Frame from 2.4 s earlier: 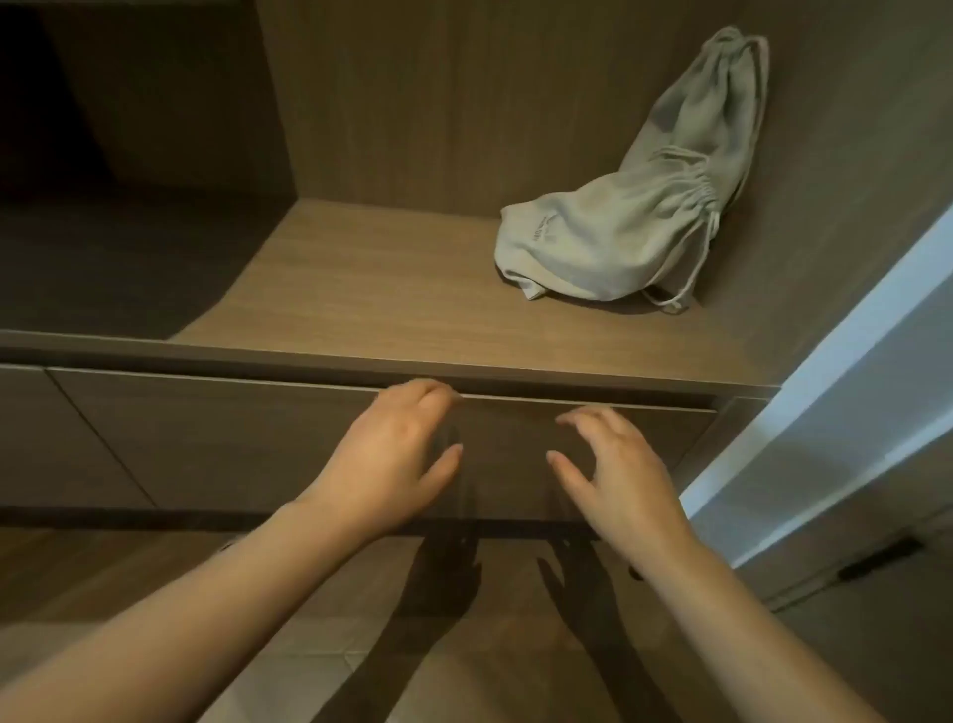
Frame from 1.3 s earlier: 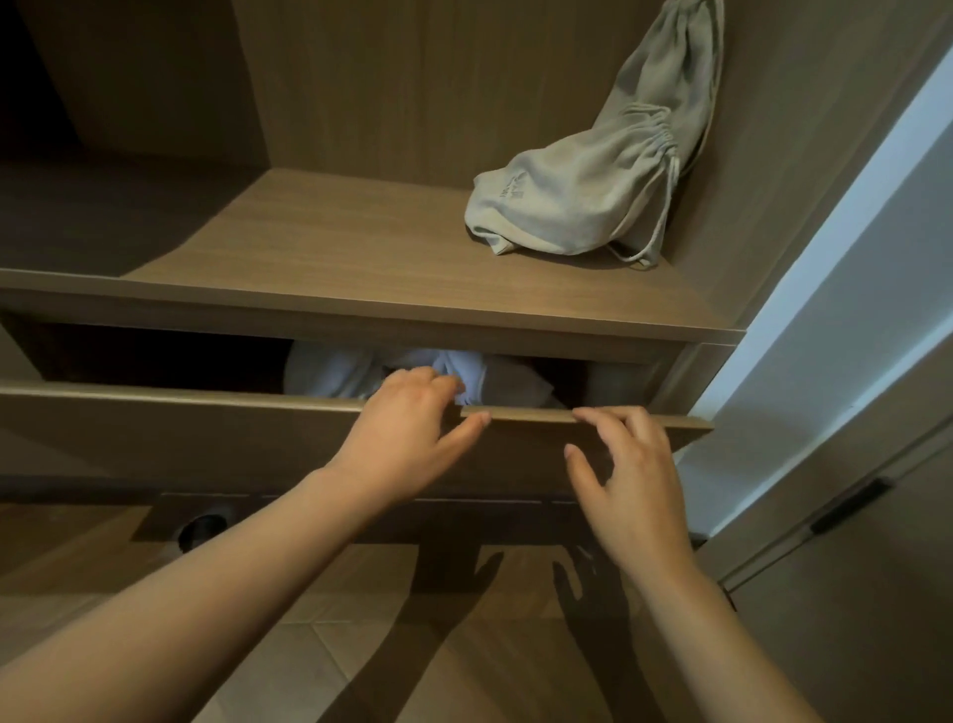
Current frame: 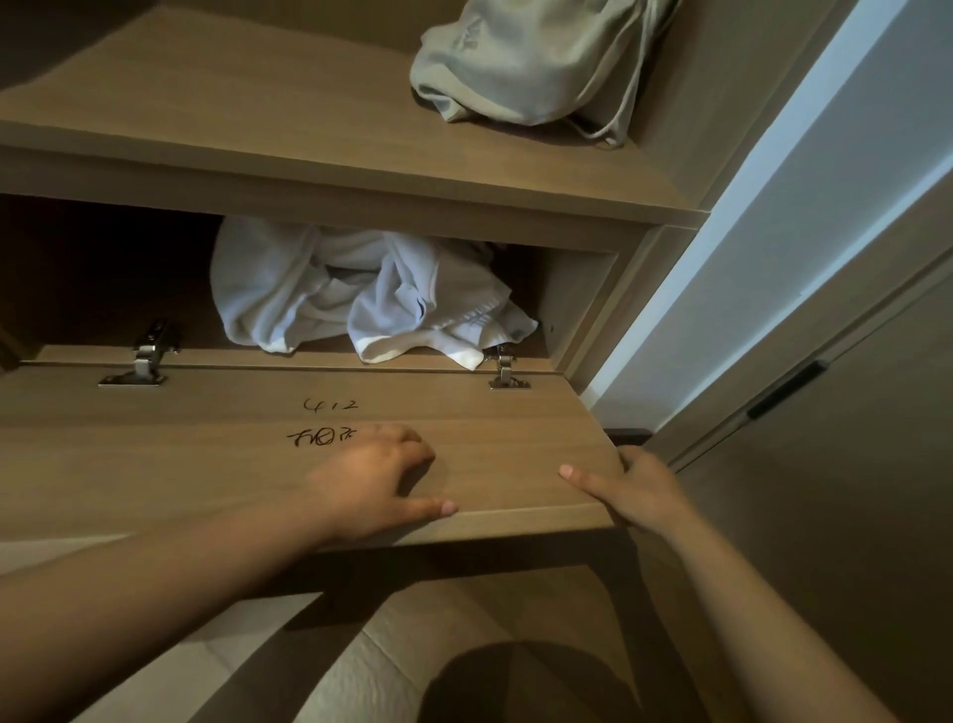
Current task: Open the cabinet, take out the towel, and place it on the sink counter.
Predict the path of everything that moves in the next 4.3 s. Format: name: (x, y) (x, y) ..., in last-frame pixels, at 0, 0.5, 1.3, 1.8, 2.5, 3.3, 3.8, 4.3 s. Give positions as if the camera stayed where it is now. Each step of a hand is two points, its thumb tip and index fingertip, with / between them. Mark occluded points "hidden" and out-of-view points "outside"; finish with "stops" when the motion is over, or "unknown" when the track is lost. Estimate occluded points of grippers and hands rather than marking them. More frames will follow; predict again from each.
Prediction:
wooden drop-down cabinet door: (290, 450) (300, 471) (293, 467) stops
left hand: (458, 504)/(442, 449) (433, 555)/(433, 451) (417, 467)/(407, 429) (280, 352)/(242, 325) (278, 318)/(265, 302) (324, 392)/(319, 395) (300, 321)/(236, 324) (315, 317)/(262, 314)
right hand: (556, 466)/(588, 457) (535, 517)/(578, 477) (486, 475)/(498, 438) (375, 367)/(393, 319) (377, 378)/(396, 334) (423, 363)/(445, 324) (419, 312)/(465, 283) (410, 305)/(416, 318)

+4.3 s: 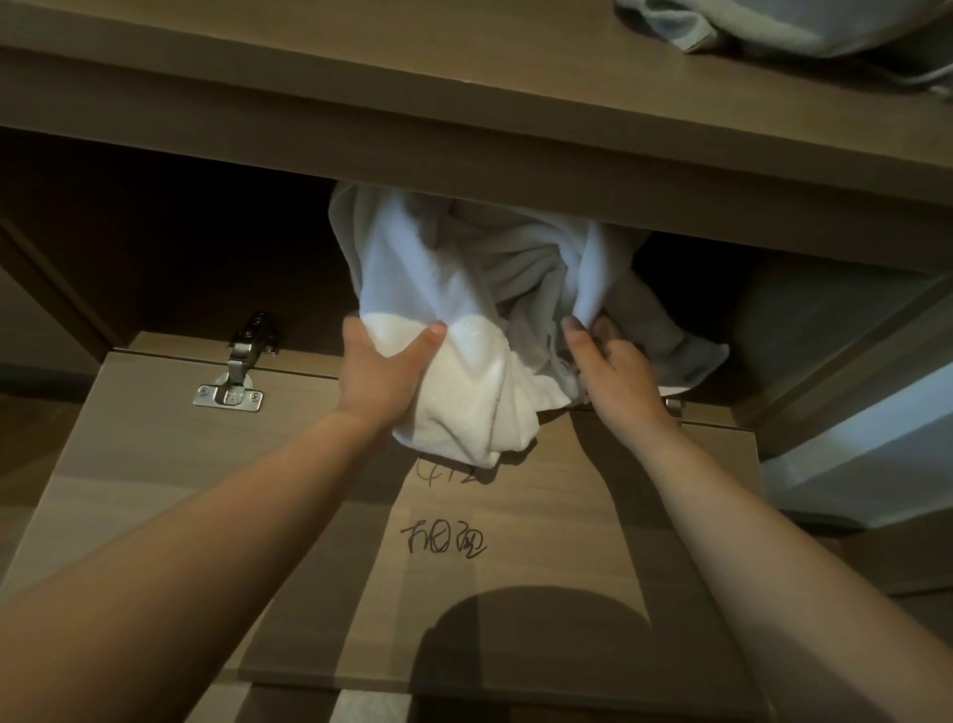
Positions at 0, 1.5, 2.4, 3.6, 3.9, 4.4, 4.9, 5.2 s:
white towel: (491, 306) (486, 389) (498, 418) (388, 398) hidden hidden hidden hidden
left hand: (437, 325)/(372, 313) (423, 287)/(356, 265) (460, 404)/(409, 356) (369, 345)/(295, 367) unknown
right hand: (565, 320)/(564, 336) (530, 360)/(607, 298) (546, 311)/(585, 304) (402, 252)/(491, 318) unknown

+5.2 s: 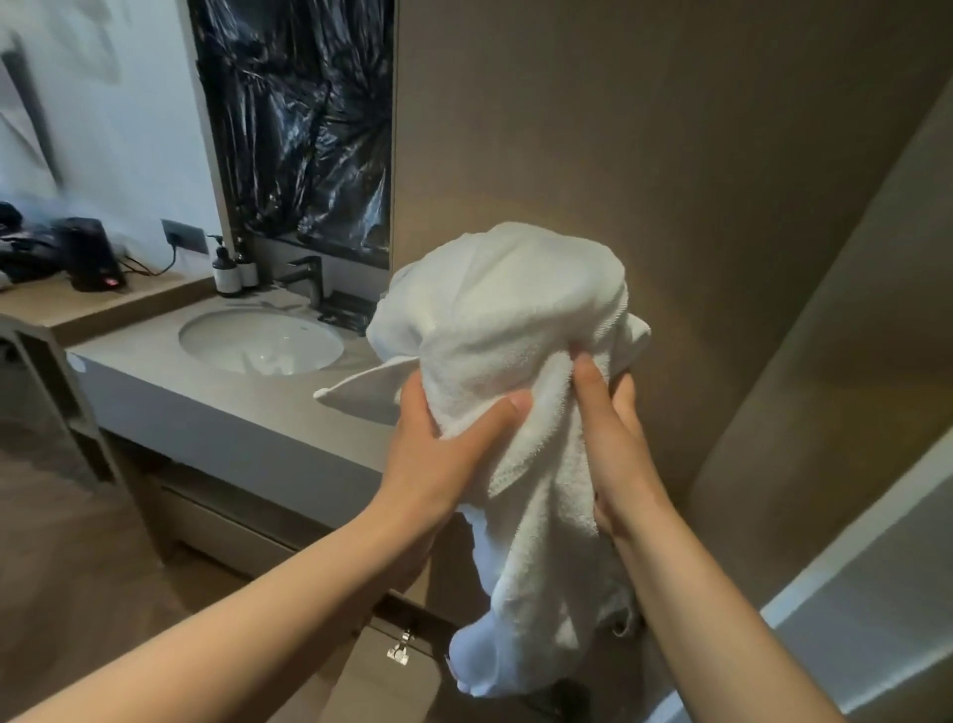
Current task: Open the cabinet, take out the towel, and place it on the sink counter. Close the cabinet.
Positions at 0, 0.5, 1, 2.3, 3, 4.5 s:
white towel: (514, 410) (344, 322) (335, 280) (394, 379) (395, 380) (468, 403)
left hand: (528, 396)/(455, 345) (266, 262)/(253, 250) (255, 198)/(263, 210) (359, 331)/(375, 311) (377, 337)/(389, 320) outside/(354, 719)
right hand: (576, 356)/(605, 349) (308, 225)/(370, 230) (300, 177)/(344, 186) (387, 368)/(436, 406) (398, 363)/(431, 375) outside

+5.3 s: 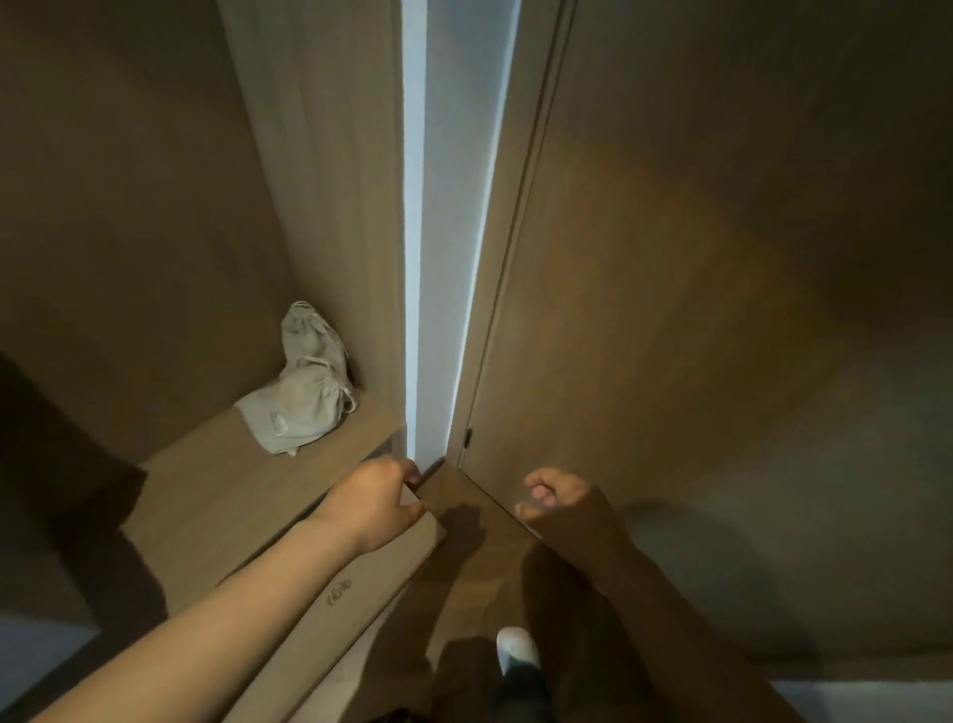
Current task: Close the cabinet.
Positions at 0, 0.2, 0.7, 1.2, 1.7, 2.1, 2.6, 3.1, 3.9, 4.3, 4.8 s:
wooden drop-down cabinet door: (335, 604) (335, 604) (335, 604) (335, 604) (335, 604) (320, 603) (316, 604) (317, 603) (307, 582) (296, 564) (288, 549)
left hand: (427, 499)/(420, 475) (438, 474)/(422, 455) (407, 526)/(387, 516) (394, 572)/(379, 566) (396, 569)/(375, 550) (402, 581)/(378, 562) (405, 591)/(384, 567) (406, 583)/(388, 554) (380, 547)/(375, 534) (354, 516)/(330, 491) (338, 498)/(317, 479)
right hand: (517, 510)/(523, 487) (522, 465)/(520, 446) (482, 474)/(475, 460) (446, 525)/(441, 516) (424, 524)/(418, 498) (434, 541)/(430, 517) (433, 543)/(436, 525) (439, 532)/(439, 523) (422, 496)/(417, 480) (403, 468)/(403, 445) (388, 451)/(382, 431)

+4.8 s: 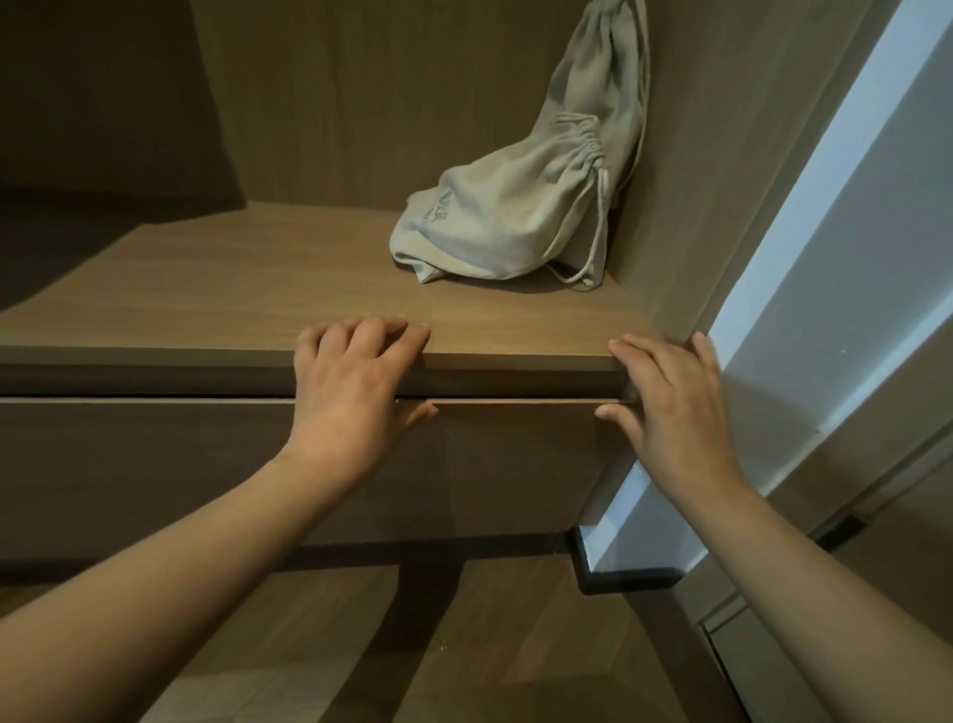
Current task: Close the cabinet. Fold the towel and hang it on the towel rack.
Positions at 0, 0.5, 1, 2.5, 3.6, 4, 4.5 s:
wooden drop-down cabinet door: (305, 477) (313, 476) (265, 486) (265, 486) hidden hidden hidden

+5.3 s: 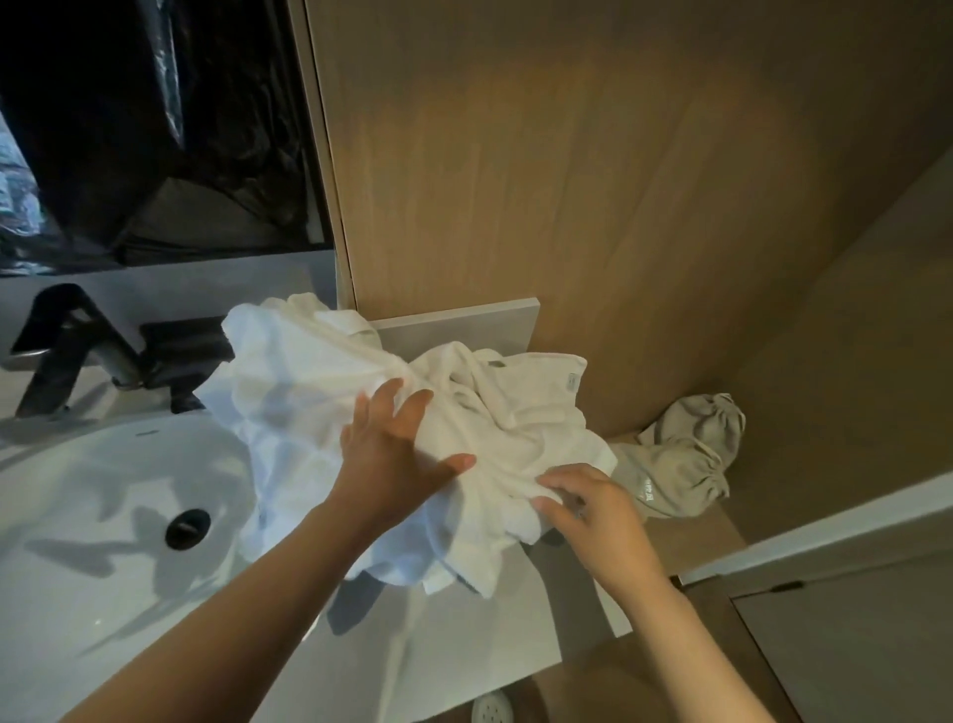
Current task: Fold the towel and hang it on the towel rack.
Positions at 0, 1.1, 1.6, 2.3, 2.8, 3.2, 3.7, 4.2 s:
white towel: (417, 440) (407, 455) (415, 458) (431, 408) (417, 452) (424, 401) (455, 354) (430, 457)
left hand: (469, 456)/(426, 387) (431, 441)/(394, 383) (428, 360)/(415, 369) (418, 239)/(383, 273) (379, 387)/(360, 396) (389, 166)/(376, 201) (424, 52)/(397, 69) (381, 383)/(358, 347)
right hand: (538, 496)/(535, 483) (538, 345)/(534, 378) (560, 318)/(553, 344) (571, 175)/(569, 219) (533, 356)/(529, 345) (546, 230)/(572, 282) (607, 110)/(619, 165) (539, 343)/(532, 324)

